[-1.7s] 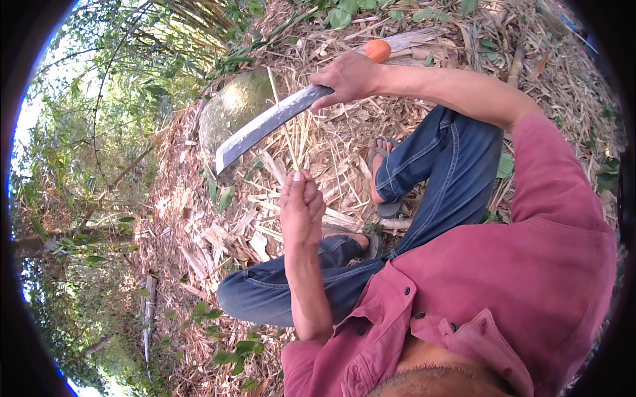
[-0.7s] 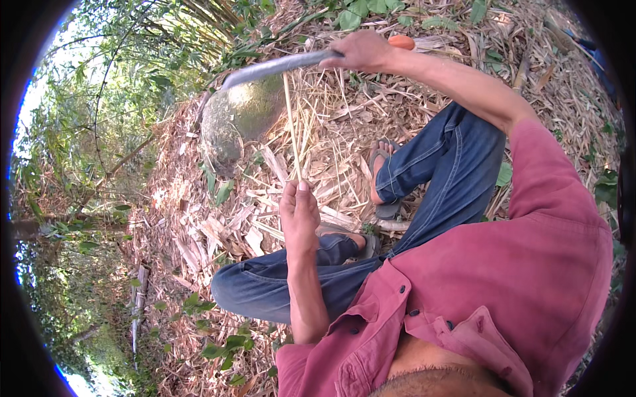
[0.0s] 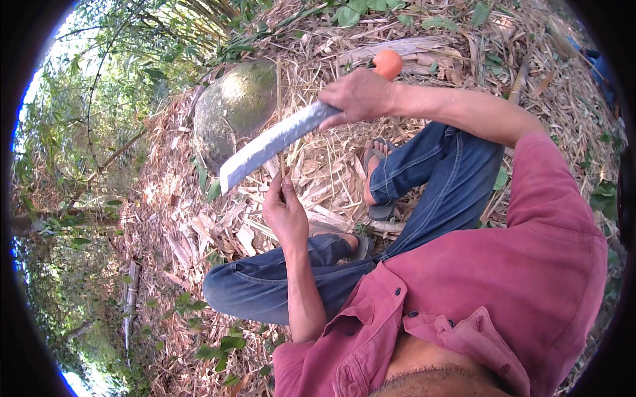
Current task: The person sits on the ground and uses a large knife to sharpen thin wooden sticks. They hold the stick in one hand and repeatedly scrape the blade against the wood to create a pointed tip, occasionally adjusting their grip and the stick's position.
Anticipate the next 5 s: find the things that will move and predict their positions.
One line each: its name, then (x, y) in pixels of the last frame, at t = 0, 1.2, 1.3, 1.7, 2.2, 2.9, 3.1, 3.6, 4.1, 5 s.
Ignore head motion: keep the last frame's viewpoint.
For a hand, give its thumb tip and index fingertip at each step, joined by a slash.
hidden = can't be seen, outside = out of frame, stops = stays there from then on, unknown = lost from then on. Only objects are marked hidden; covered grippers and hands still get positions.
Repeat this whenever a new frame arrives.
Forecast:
machete with orange handle: (295, 126) (296, 147) (294, 123) (291, 115) (293, 46) (302, 121) (298, 132) (295, 116) (296, 97) (293, 113)
thin pale bamboo stick: (280, 119) (277, 123) (278, 120) (275, 127) (278, 127) (278, 127) (278, 127) (274, 123) (278, 129) (279, 133)
left hand: (286, 178)/(281, 172) (284, 174)/(291, 179) (285, 176)/(291, 174) (282, 178)/(282, 175) (286, 179)/(290, 176) (287, 181)/(286, 179) (284, 182)/(278, 178) (280, 181)/(273, 177) (281, 184)/(274, 179) (284, 182)/(296, 181)
right hand: (325, 129)/(339, 101) (320, 152)/(332, 124) (318, 131)/(336, 105) (318, 123)/(335, 98) (329, 60)/(350, 52) (326, 128)/(344, 106) (322, 136)/(336, 111) (320, 124)/(338, 100) (319, 104)/(342, 87) (317, 118)/(335, 97)

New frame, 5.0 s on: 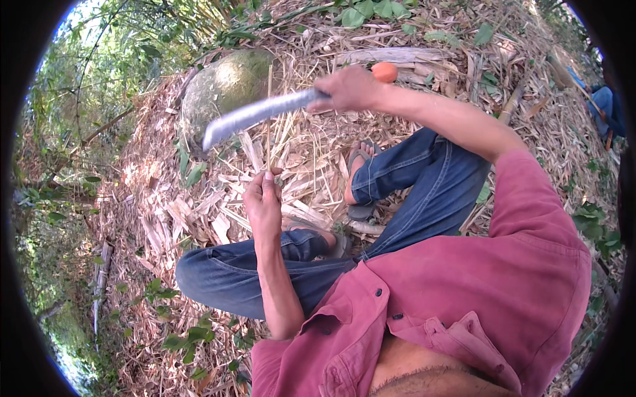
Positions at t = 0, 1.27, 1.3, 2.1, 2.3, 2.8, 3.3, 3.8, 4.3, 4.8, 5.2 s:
machete with orange handle: (285, 103) (299, 56) (297, 54) (294, 103) (303, 90) (324, 59) (421, 42) (304, 19) (266, 75) (258, 85) (247, 87)
thin pale bamboo stick: (269, 121) (281, 121) (276, 123) (254, 146) (279, 139) (245, 124) (208, 110) (211, 97) (225, 94) (234, 88) (234, 87)
left hand: (269, 172)/(280, 172) (276, 177)/(291, 172) (275, 176)/(290, 171) (288, 169)/(283, 162) (240, 156)/(233, 142) (221, 169)/(219, 173) (199, 143)/(201, 146) (204, 126)/(208, 129) (218, 117)/(224, 120) (224, 112)/(228, 118) (223, 114)/(226, 119)
right hand: (310, 111)/(329, 92) (322, 76)/(340, 68) (325, 70)/(344, 64) (323, 141)/(322, 140) (340, 125)/(339, 125) (344, 81)/(357, 92) outside/(374, 2) (325, 30)/(326, 42) (289, 83)/(300, 92) (279, 93)/(291, 98) (269, 94)/(273, 95)

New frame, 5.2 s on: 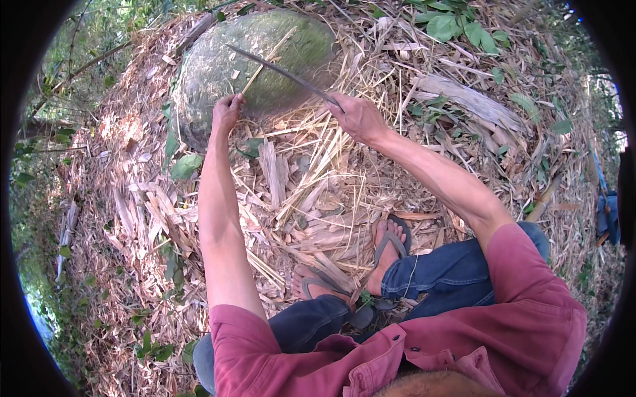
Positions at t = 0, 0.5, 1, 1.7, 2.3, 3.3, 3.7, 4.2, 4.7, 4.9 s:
machete with orange handle: (300, 81) (311, 90) (307, 88) (338, 103) (413, 234) (413, 234) (413, 234) (372, 186) (379, 191) (417, 204)
thin pale bamboo stick: (266, 60) (269, 60) (274, 63) (271, 65) (231, 189) (264, 261) (168, 244) hidden hidden hidden
thin greenish bamboo stick: (264, 268) (264, 268) (264, 268) (264, 268) (264, 268) (264, 268) (264, 268) (245, 249) (285, 190) (283, 191)
left hand: (241, 94)/(242, 102) (245, 94)/(243, 97) (246, 93)/(242, 94) (240, 93)/(234, 97) (159, 234)/(144, 213) (260, 262)/(275, 242) (184, 228)/(190, 226) (234, 251)/(232, 253) (280, 209)/(274, 203) (268, 200)/(261, 192)
right hand: (329, 104)/(330, 103) (332, 111)/(343, 121) (330, 108)/(339, 114) (357, 131)/(355, 132) (299, 173)/(287, 118) (259, 224)/(253, 212) (327, 176)/(326, 164) (390, 178)/(394, 164) (393, 184)/(399, 178) (392, 172)/(399, 174)

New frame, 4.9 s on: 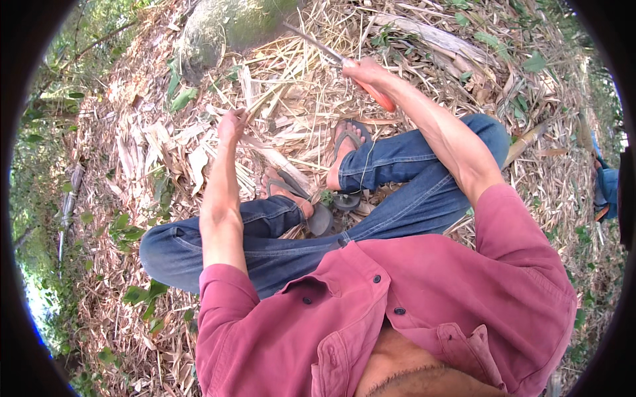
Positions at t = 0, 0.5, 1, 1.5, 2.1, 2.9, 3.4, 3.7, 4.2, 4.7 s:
machete with orange handle: (330, 53) (383, 53) (350, 101) (369, 74) (362, 77) (343, 110) (329, 118) (333, 93) (284, 107) (296, 100)
thin greenish bamboo stick: (258, 102) (241, 86) (282, 96) (280, 92) (260, 82) (240, 99) (244, 93) (245, 99) (260, 74) (274, 74)
left hand: (247, 114)/(242, 110) (209, 56)/(205, 54) (256, 83)/(246, 83) (228, 73)/(225, 67) (229, 111)/(214, 113) (247, 114)/(258, 116) (251, 112)/(260, 115) (243, 110)/(254, 106) (257, 102)/(268, 104) (272, 109)/(277, 108)
right hand: (343, 74)/(352, 79) (347, 78)/(356, 84) (318, 122)/(328, 121) (320, 111)/(338, 80) (311, 116)/(324, 110) (305, 141)/(315, 137) (305, 144)/(318, 149) (318, 124)/(335, 127) (335, 112)/(340, 99) (342, 84)/(344, 72)

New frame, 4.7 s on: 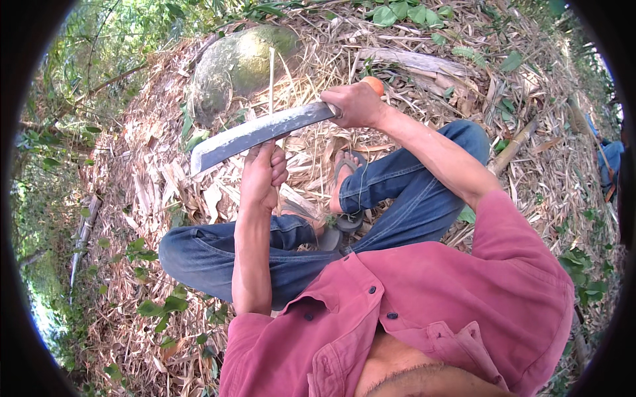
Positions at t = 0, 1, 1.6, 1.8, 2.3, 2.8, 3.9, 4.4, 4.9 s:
machete with orange handle: (283, 122) (303, 116) (313, 60) (317, 58) (328, 22) (292, 117) (328, 40) (290, 121) (299, 80)
thin greenish bamboo stick: (271, 109) (279, 110) (282, 123) (281, 120) (275, 120) (273, 111) (278, 116) (278, 114) (280, 122)
left hand: (273, 139)/(277, 138) (280, 138)/(292, 139) (280, 144)/(295, 139) (279, 141)/(293, 138) (273, 144)/(286, 141) (275, 142)/(284, 137) (278, 140)/(290, 136) (282, 138)/(291, 148) (279, 144)/(282, 135)
right hand: (330, 115)/(330, 104) (356, 114)/(358, 104) (365, 65)/(366, 57) (364, 62)/(364, 52) (371, 48)/(372, 47) (345, 112)/(342, 100) (371, 66)/(374, 59) (338, 120)/(339, 108) (345, 90)/(346, 83)

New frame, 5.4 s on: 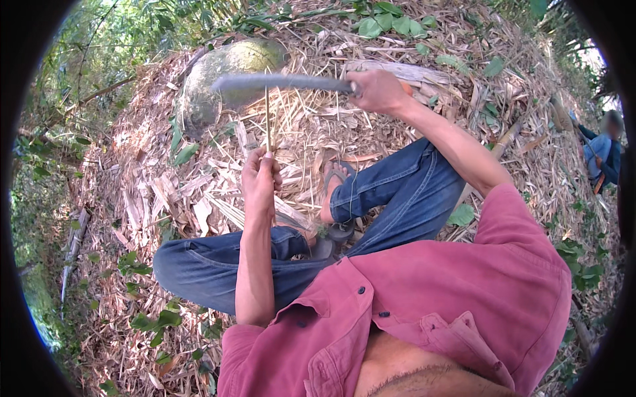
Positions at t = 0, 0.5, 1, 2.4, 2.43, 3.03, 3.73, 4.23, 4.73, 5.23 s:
machete with orange handle: (306, 82) (285, 125) (327, 51) (292, 82) (295, 82) (281, 129) (316, 66) (275, 131) (343, 44) (270, 141)
thin greenish bamboo stick: (268, 129) (267, 132) (272, 131) (286, 119) (286, 116) (285, 108) (277, 112) (273, 114) (275, 121) (264, 117)
left hand: (269, 153)/(273, 147) (271, 153)/(274, 147) (274, 150)/(270, 139) (260, 142)/(253, 143) (259, 142)/(254, 144) (275, 142)/(279, 152) (268, 144)/(277, 153) (266, 144)/(272, 153) (268, 158)/(276, 166) (262, 152)/(271, 159)
right hand: (352, 97)/(354, 89) (331, 125)/(332, 117) (363, 78)/(363, 77) (328, 105)/(341, 88) (329, 103)/(342, 87) (328, 136)/(329, 127) (351, 101)/(353, 94) (324, 134)/(325, 123) (370, 77)/(370, 76) (322, 137)/(320, 126)

